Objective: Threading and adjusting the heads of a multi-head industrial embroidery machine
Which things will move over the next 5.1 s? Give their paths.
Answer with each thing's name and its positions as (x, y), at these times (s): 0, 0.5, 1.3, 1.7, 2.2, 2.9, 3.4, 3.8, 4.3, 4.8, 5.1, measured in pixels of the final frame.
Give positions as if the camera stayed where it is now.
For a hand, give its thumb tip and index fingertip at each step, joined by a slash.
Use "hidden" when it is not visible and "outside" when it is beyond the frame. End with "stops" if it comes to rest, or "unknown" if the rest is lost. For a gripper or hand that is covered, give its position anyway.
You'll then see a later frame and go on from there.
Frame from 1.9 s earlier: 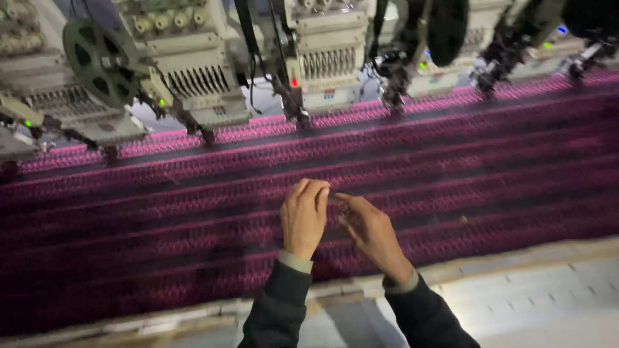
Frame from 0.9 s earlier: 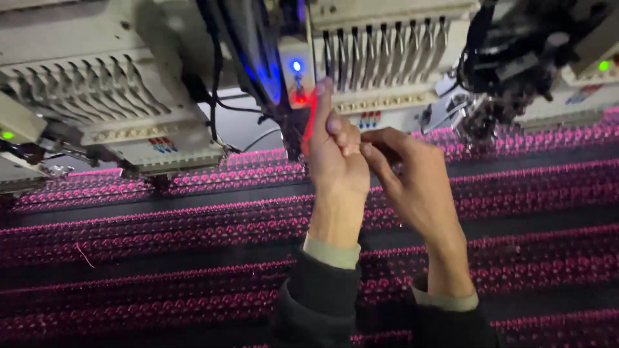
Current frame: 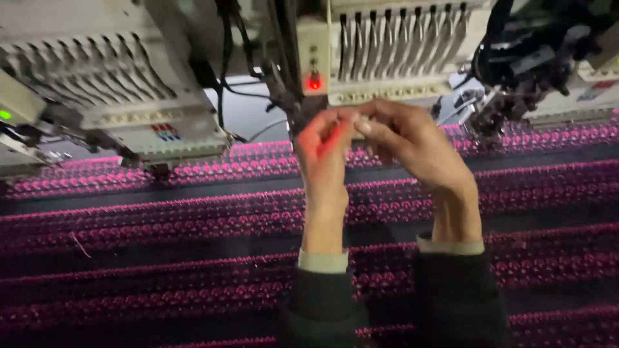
thin embroidery thread: (358, 118) (344, 101) (345, 96) hidden hidden (347, 99) (353, 152) (351, 137) (345, 131) stops
left hand: (354, 120)/(355, 120) (330, 105)/(335, 131) (338, 109)/(337, 111) (343, 118)/(346, 113) (345, 122)/(345, 106) (344, 115)/(350, 108) (348, 150)/(350, 151) (345, 142)/(350, 148) (338, 142)/(339, 143) stops
right hand: (360, 127)/(344, 124) (348, 107)/(353, 108) (355, 90)/(359, 95) (367, 88)/(377, 104) (368, 90)/(371, 97) (351, 94)/(351, 99) (353, 160)/(354, 153) (356, 130)/(360, 133) (350, 125)/(353, 125) (354, 127)/(356, 130) (352, 127)/(355, 130)

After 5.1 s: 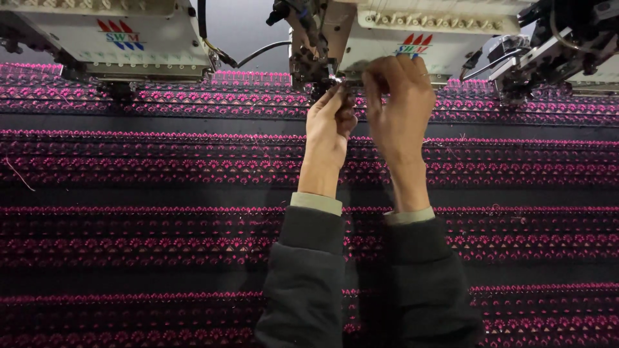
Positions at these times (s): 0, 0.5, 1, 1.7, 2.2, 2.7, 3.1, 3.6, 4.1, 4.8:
thin embroidery thread: (354, 74) (348, 78) (354, 142) (354, 97) (355, 96) (355, 93) (353, 89) (349, 90) (346, 98) (347, 118)
left hand: (345, 90)/(345, 87) (344, 83)/(345, 82) (364, 175)/(359, 177) (328, 99)/(339, 78) (331, 104)/(346, 86) (335, 104)/(350, 95) (335, 104)/(349, 80) (338, 108)/(346, 85) (331, 108)/(339, 83) (333, 102)/(348, 99)
right hand: (366, 70)/(370, 75) (359, 71)/(360, 76) (345, 123)/(348, 111) (385, 114)/(389, 117) (367, 105)/(368, 99) (372, 105)/(361, 93) (368, 109)/(357, 92) (358, 105)/(344, 89) (367, 103)/(351, 104) (365, 135)/(346, 127)

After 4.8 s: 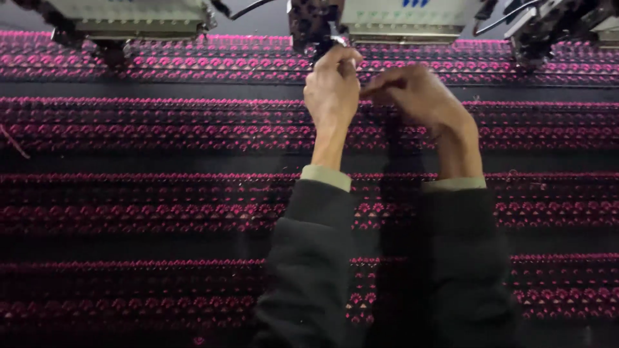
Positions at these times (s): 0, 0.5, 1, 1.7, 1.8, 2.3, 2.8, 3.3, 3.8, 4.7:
thin embroidery thread: (360, 82) (366, 72) (366, 48) (360, 50) (359, 49) (359, 48) (357, 52) (374, 74) hidden hidden
left hand: (345, 65)/(362, 61) (347, 78)/(362, 70) (348, 64)/(355, 68) (348, 62)/(357, 50) (352, 62)/(358, 52) (351, 63)/(355, 42) (354, 66)/(353, 47) (367, 71)/(362, 48) (340, 79)/(352, 74) (323, 43)/(347, 68)
right hand: (379, 99)/(359, 92) (377, 72)/(371, 56) (390, 62)/(372, 43) (367, 72)/(358, 39) (364, 71)/(358, 37) (364, 73)/(350, 36) (373, 78)/(352, 43) (395, 93)/(362, 81) (395, 103)/(399, 77) (392, 132)/(393, 84)

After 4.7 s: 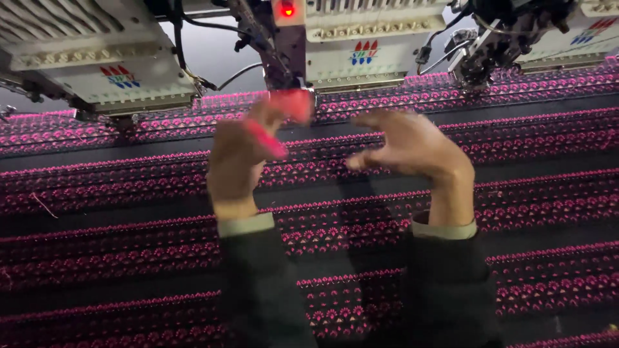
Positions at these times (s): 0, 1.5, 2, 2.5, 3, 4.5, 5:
left hand: (273, 120)/(296, 132) (514, 121)/(528, 135) unknown
right hand: (349, 167)/(348, 126) outside/(506, 316) unknown

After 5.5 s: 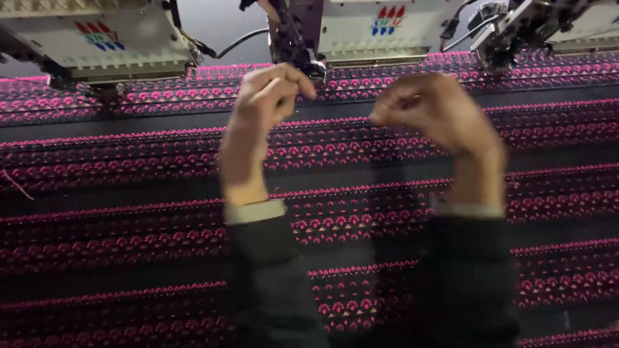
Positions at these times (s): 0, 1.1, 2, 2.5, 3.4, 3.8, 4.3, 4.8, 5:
left hand: (289, 98)/(303, 112) (324, 81)/(331, 70) stops
right hand: (408, 103)/(381, 118) (338, 80)/(339, 80) (338, 80)/(343, 90) (337, 80)/(345, 91) (337, 80)/(342, 90) (337, 79)/(342, 91) (337, 79)/(344, 92) (338, 79)/(345, 91) (339, 78)/(342, 86)

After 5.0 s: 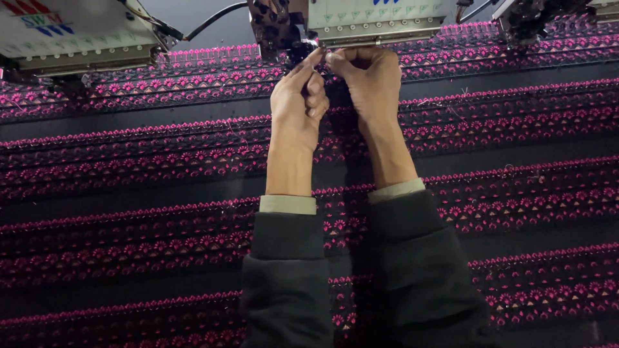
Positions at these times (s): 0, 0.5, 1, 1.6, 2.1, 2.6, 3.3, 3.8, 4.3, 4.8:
thin embroidery thread: (326, 54) (325, 55) (325, 56) (323, 55) (326, 55) (316, 59) (309, 70) (315, 65) (332, 109) (336, 90)
left hand: (312, 61)/(320, 50) (312, 62)/(321, 51) (311, 63)/(319, 50) (311, 65)/(320, 52) (316, 50)/(324, 56) (296, 64)/(300, 72) (236, 78)/(258, 110) (253, 68)/(266, 70) (340, 143)/(352, 135) (346, 134)/(347, 140)
right hand: (327, 58)/(331, 67) (326, 59)/(329, 67) (326, 60)/(328, 67) (325, 59)/(337, 70) (329, 54)/(333, 72) (320, 62)/(329, 71) (317, 71)/(330, 79) (318, 67)/(328, 79) (316, 76)/(317, 81) (341, 45)/(320, 37)

